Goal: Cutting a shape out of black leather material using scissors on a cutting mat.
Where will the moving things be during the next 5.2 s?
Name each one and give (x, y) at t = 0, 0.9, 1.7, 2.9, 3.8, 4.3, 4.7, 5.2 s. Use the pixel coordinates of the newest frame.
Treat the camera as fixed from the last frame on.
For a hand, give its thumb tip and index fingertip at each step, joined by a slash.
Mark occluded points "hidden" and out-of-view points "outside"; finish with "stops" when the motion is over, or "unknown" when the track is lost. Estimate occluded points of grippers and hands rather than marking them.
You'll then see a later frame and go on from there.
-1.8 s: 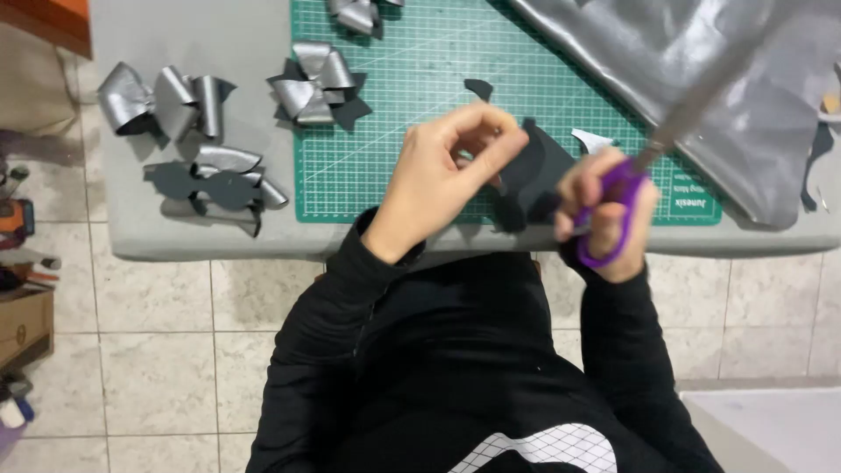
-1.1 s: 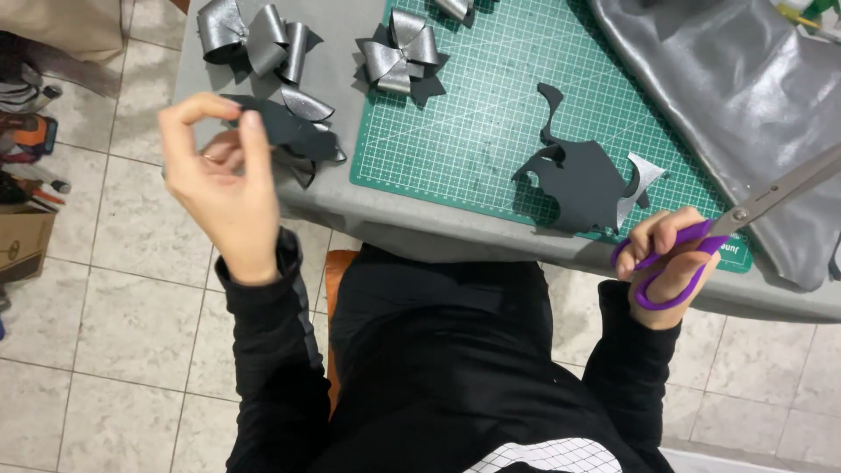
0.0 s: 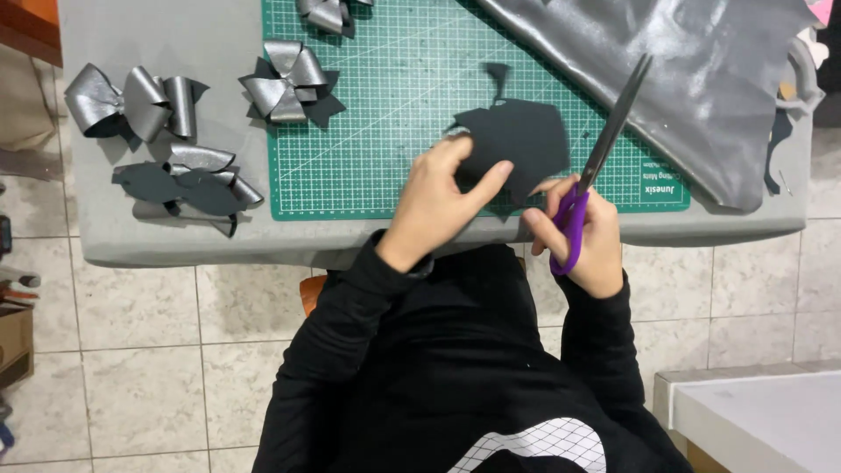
purple-handled scissors: (587, 179) (592, 168) (511, 221) (508, 221) (513, 222) (517, 222) (521, 227) (523, 225)
large irregular black leather piece: (513, 147) (469, 162) (452, 152) (451, 153) (447, 152) (453, 154) (458, 154) (464, 158)
left hand: (507, 170)/(477, 166) (483, 188)/(479, 143) (471, 177)/(450, 118) (469, 179)/(447, 118) (464, 180)/(446, 107) (468, 182)/(459, 125) (470, 188)/(461, 131) (476, 190)/(475, 107)
right hand: (528, 213)/(552, 216) (520, 198)/(553, 198) (495, 294)/(491, 262) (497, 296)/(486, 262) (506, 303)/(508, 269) (514, 302)/(513, 267) (517, 307)/(522, 272) (523, 312)/(525, 268)

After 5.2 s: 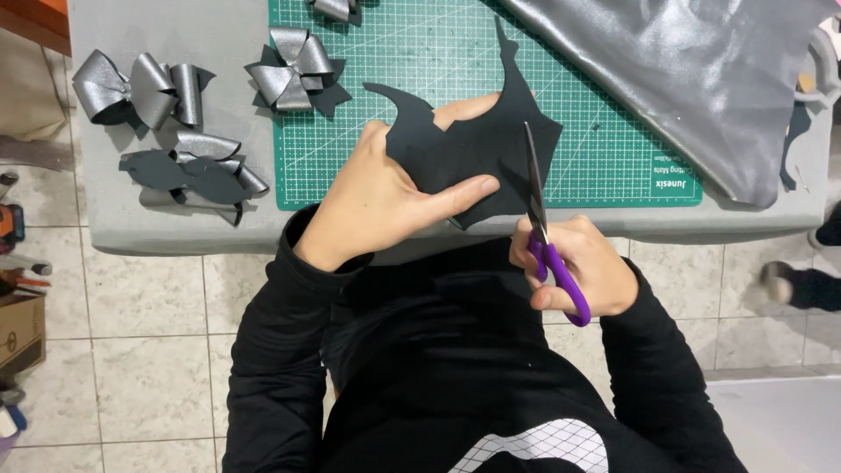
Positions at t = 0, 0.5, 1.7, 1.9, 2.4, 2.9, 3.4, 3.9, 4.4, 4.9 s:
purple-handled scissors: (539, 223) (542, 225) (538, 211) (539, 211) (549, 199) (550, 195) (556, 188) (558, 189) (553, 189) (555, 204)
large irregular black leather piece: (482, 154) (485, 157) (489, 163) (490, 163) (499, 164) (500, 158) (506, 160) (507, 160) (501, 162) (495, 165)
left hand: (493, 187)/(495, 99) (494, 193)/(504, 105) (506, 189)/(490, 98) (508, 185)/(486, 103) (514, 178)/(489, 117) (511, 173)/(498, 134) (520, 175)/(497, 130) (518, 175)/(495, 120) (513, 180)/(496, 122) (506, 181)/(498, 119)
right hand: (537, 313)/(538, 268) (534, 313)/(543, 273) (512, 287)/(516, 258) (512, 285)/(521, 259) (517, 279)/(504, 257) (519, 272)/(488, 194) (529, 266)/(510, 165) (524, 263)/(507, 170) (532, 263)/(503, 246) (535, 276)/(534, 262)

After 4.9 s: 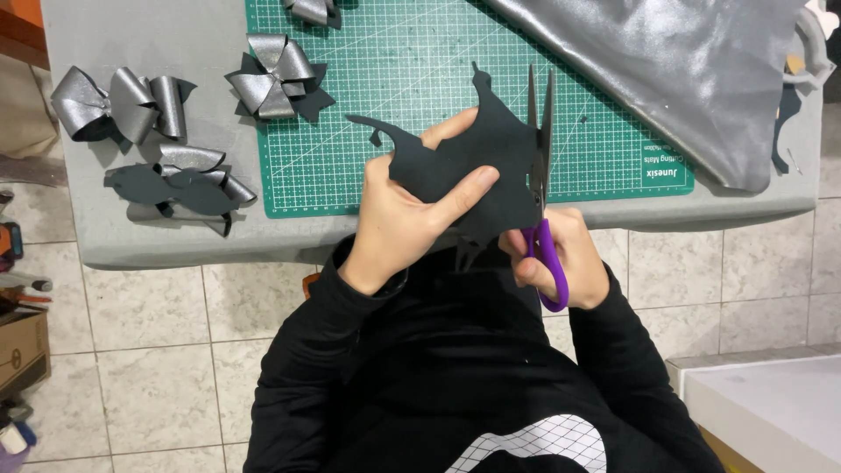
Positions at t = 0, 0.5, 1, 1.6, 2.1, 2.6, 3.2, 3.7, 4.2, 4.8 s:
purple-handled scissors: (541, 197) (548, 196) (541, 153) (583, 142) (604, 128) (588, 167) (520, 224) (515, 214) (521, 221) (517, 214)
large irregular black leather piece: (476, 160) (457, 159) (418, 153) (467, 181) (471, 156) (456, 129) (462, 120) stops
thin black leather scrap: hidden hidden (499, 158) (442, 271) stops
left hand: (488, 177)/(477, 114) (474, 176)/(464, 107) (429, 164)/(422, 115) (467, 203)/(428, 162) (524, 256)/(510, 228) (483, 183)/(473, 176) (482, 177)/(469, 150) (487, 182)/(466, 141) (489, 183)/(469, 143) (493, 177)/(477, 143)
right hand: (522, 271)/(525, 256) (514, 260)/(540, 253) (511, 194)/(544, 178) (512, 194)/(552, 190) (513, 170)/(556, 170) (524, 214)/(555, 204) (517, 306)/(519, 263) (516, 298)/(521, 259) (512, 298)/(530, 263) (511, 294)/(517, 260)

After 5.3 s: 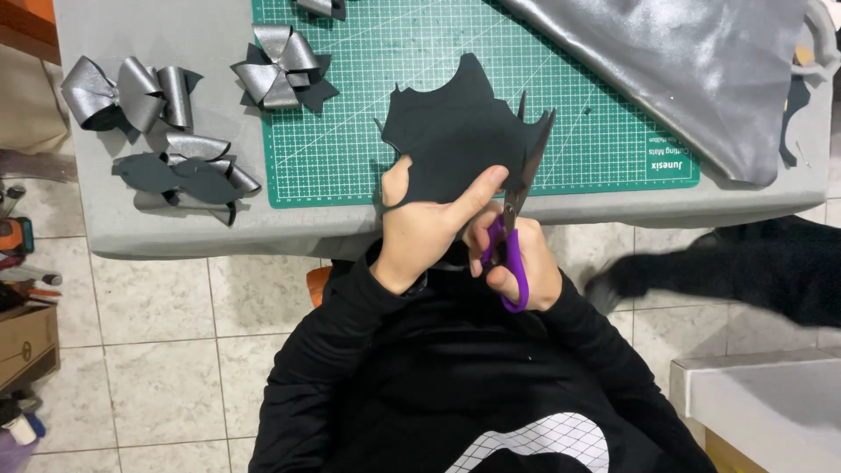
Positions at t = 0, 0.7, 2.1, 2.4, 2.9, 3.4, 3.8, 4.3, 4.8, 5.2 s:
purple-handled scissors: (511, 210) (510, 211) (516, 209) (516, 208) (511, 215) (514, 217) (514, 215) (517, 219) (521, 216) (527, 218)
large irregular black leather piece: (453, 138) (453, 139) (513, 100) (514, 106) (518, 120) (519, 121) (524, 120) (526, 128) (535, 133) (539, 142)
left hand: (503, 181)/(494, 168) (502, 187)/(492, 172) (493, 161)/(469, 113) (482, 163)/(464, 84) (482, 170)/(482, 75) (485, 174)/(496, 77) (492, 176)/(504, 77) (490, 179)/(511, 77) (500, 182)/(531, 83) (498, 184)/(538, 90)
right hand: (497, 283)/(485, 249) (493, 276)/(490, 256) (479, 263)/(494, 250) (513, 282)/(501, 251) (516, 291)/(502, 259) (508, 292)/(509, 266) (510, 291)/(505, 259) (509, 295)/(519, 267) (520, 292)/(521, 260) (519, 295)/(533, 263)

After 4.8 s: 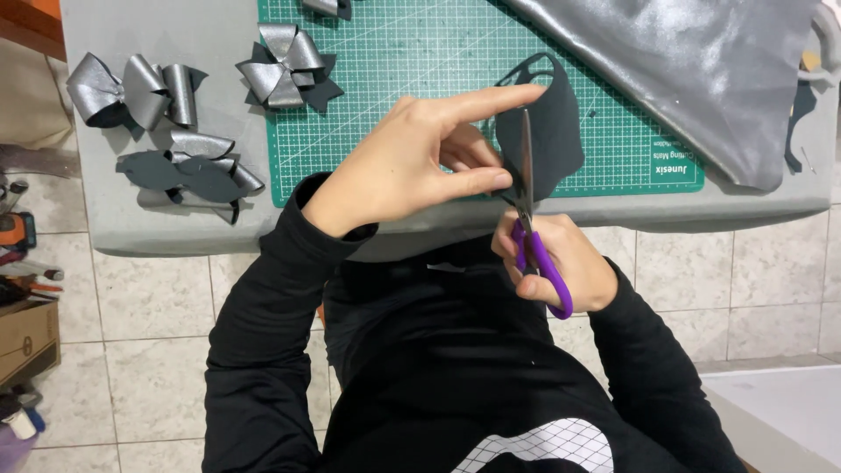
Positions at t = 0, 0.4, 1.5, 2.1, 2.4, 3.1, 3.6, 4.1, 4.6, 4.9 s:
purple-handled scissors: (526, 215) (531, 218) (528, 214) (507, 211) stops
large irregular black leather piece: (541, 131) (546, 141) (543, 146) (541, 155) (542, 155) (533, 151) stops
left hand: (504, 181)/(538, 81) (503, 184)/(545, 87) (500, 190)/(545, 90) (489, 171)/(478, 145) (492, 172)/(487, 170) (489, 174)/(487, 174) (487, 162)/(483, 158) (493, 166)/(490, 164) (487, 176)/(484, 171) (489, 178)/(493, 171)
right hand: (523, 293)/(525, 260) (522, 295)/(537, 263) (514, 282)/(535, 253) (478, 267)/(502, 251) (475, 267)/(493, 251) (481, 264)/(490, 254) (478, 267)/(491, 256) (486, 267)/(494, 254) (488, 268)/(478, 255) (498, 269)/(477, 255)

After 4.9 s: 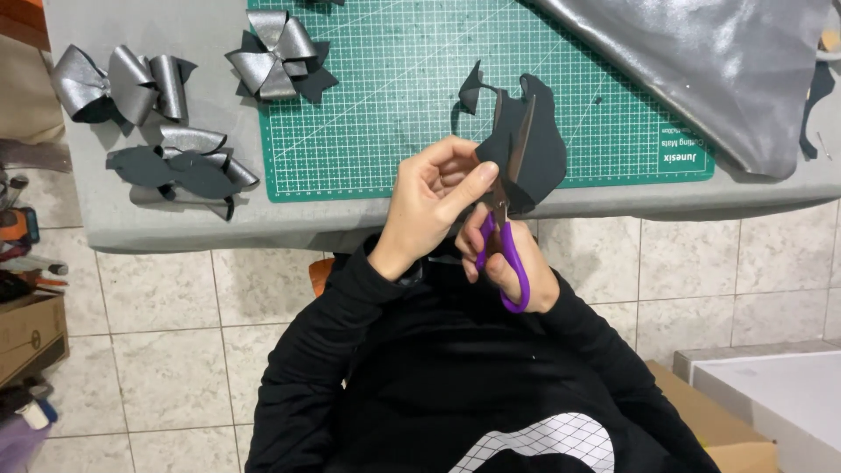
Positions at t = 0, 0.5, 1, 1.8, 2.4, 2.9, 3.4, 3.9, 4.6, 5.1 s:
purple-handled scissors: (502, 209) (500, 210) (503, 206) (505, 203) (510, 201) (482, 167) (545, 135) (562, 131) (513, 207) (518, 209)
large irregular black leather piece: (532, 148) (535, 149) (539, 151) (546, 158) (547, 158) (489, 112) stops
small black leather cutout: hidden hidden hidden hidden hidden (406, 115) (475, 183) (471, 162) stops
left hand: (489, 171)/(493, 163) (490, 169)/(494, 161) (489, 163)/(493, 158) (492, 164)/(498, 166) (489, 159)/(492, 159) (403, 105)/(408, 108) (474, 195)/(467, 159) (478, 162)/(482, 152) (486, 159)/(485, 159) (490, 162)/(492, 161)
right hand: (498, 265)/(478, 250) (486, 264)/(483, 254) (498, 268)/(482, 246) (502, 272)/(491, 251) (493, 260)/(504, 251) (468, 222)/(485, 228) (492, 188)/(499, 180) (502, 187)/(511, 179) (500, 292)/(506, 248) (500, 289)/(515, 252)

